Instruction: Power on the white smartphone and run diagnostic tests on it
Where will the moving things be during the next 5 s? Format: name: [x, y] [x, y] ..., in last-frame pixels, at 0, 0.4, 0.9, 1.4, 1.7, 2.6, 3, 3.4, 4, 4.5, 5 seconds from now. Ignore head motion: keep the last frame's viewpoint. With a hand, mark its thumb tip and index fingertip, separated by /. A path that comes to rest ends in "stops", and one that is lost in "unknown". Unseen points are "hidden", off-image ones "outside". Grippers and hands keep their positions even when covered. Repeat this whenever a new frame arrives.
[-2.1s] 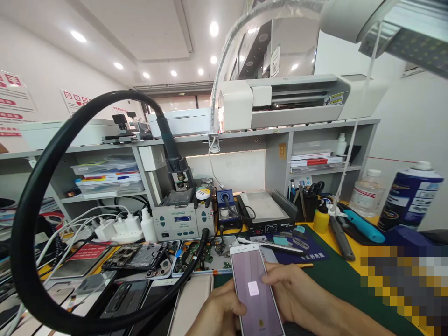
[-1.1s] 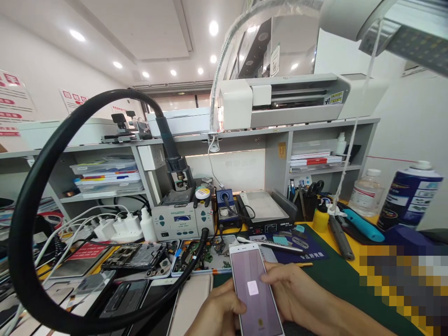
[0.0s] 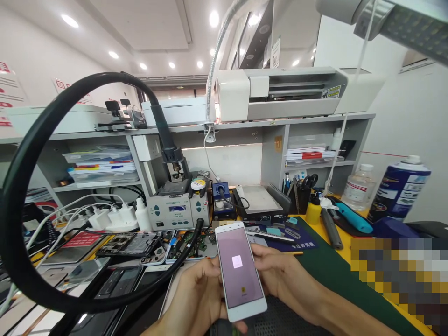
white smartphone: [239, 269] [234, 263] [200, 231] [193, 226] [194, 227] [188, 225] [188, 224] [189, 225] stops
small silver and gold screwdriver: hidden hidden [261, 258] [266, 257] [265, 261] [257, 251] [257, 253] [254, 249] [251, 244] [247, 253] [245, 250]
left hand: [222, 267]/[247, 259] [219, 261]/[242, 254] [190, 230]/[205, 216] [182, 226]/[194, 211] [187, 228]/[196, 213] [182, 226]/[192, 210] [184, 227]/[190, 211] [184, 228]/[191, 211] stops
right hand: [255, 264]/[231, 251] [255, 254]/[236, 242] [269, 249]/[269, 253] [281, 261]/[281, 258] [287, 267]/[283, 268] [266, 257]/[256, 255] [264, 257]/[255, 257] [258, 253]/[251, 255] [259, 252]/[253, 252] [254, 259]/[251, 260] [248, 262]/[244, 250]

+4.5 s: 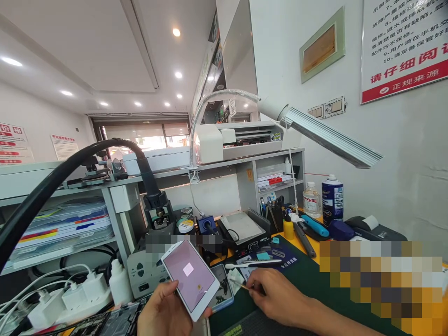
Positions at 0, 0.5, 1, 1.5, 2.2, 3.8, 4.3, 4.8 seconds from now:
small silver and gold screwdriver: [246, 287] [244, 286] [243, 280] [242, 286] [242, 285] [245, 286] [244, 279] [241, 283]
left hand: [186, 281]/[186, 261] [187, 283]/[187, 261] [188, 281]/[187, 262] [187, 283]/[187, 263] [187, 280]/[189, 263] [193, 285]/[194, 268] [193, 284]/[192, 266] [192, 284]/[199, 263]
right hand: [254, 291]/[252, 294] [250, 297]/[243, 285] [252, 289]/[250, 299] [253, 301]/[254, 308] [251, 296]/[254, 304] [255, 298]/[259, 304] [258, 293]/[260, 301] [253, 294]/[256, 306]

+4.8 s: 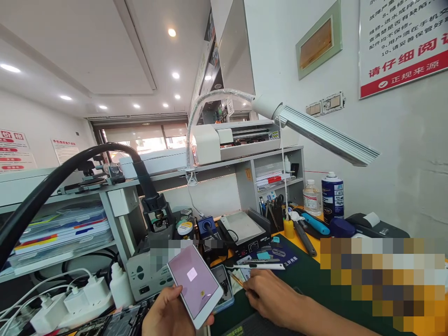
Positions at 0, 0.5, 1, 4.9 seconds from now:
white smartphone: [195, 282] [195, 282] [197, 282] [235, 302]
right hand: [253, 294]/[256, 306] [254, 293]/[256, 305] [251, 291]/[253, 302] [258, 334]/[226, 290]

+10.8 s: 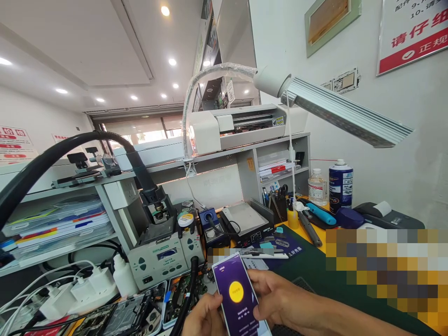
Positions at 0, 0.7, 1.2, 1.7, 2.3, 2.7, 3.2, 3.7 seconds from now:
right hand: [259, 325]/[229, 288] [239, 296]/[228, 290] [237, 293]/[228, 290] [238, 293]/[227, 290] [239, 292]/[229, 289] [243, 277]/[232, 287] [246, 271]/[233, 299] [245, 271]/[233, 291]

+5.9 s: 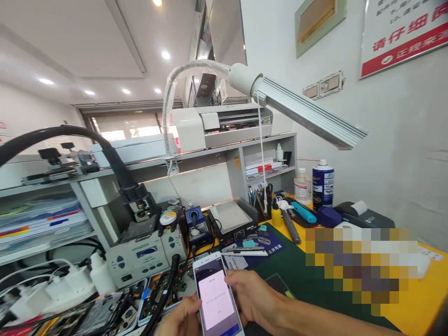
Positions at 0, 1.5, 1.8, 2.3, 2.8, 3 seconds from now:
right hand: [226, 281]/[210, 293] [235, 315]/[207, 291] [233, 316]/[207, 286] [233, 317]/[206, 289] [235, 312]/[207, 292] [231, 305]/[208, 287]

